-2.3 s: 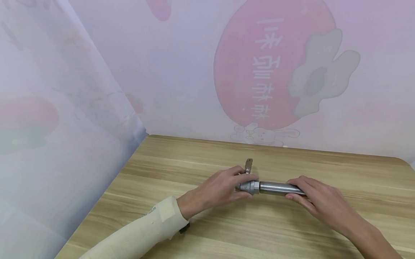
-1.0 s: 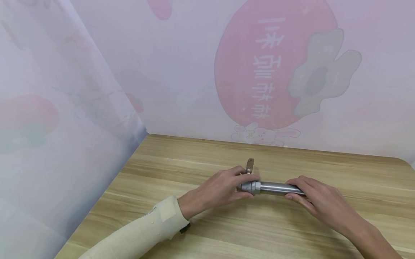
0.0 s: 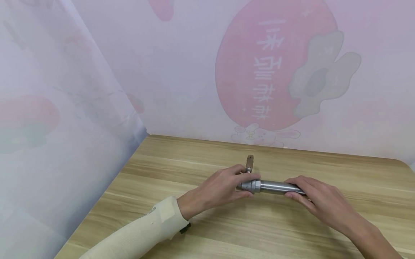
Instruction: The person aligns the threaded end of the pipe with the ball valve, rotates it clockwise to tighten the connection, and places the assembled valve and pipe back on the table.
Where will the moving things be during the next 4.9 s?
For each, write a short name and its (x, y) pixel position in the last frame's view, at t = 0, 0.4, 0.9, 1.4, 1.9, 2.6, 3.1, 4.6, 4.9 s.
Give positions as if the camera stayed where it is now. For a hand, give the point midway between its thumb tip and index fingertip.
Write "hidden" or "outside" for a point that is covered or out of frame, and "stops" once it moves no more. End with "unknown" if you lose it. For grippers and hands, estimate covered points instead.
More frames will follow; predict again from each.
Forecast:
metal ball valve with lever handle: (248, 183) (248, 183) (246, 182) (246, 182) (244, 181) stops
left hand: (248, 186) (248, 185) (247, 184) (246, 184) (245, 182) (244, 181) stops

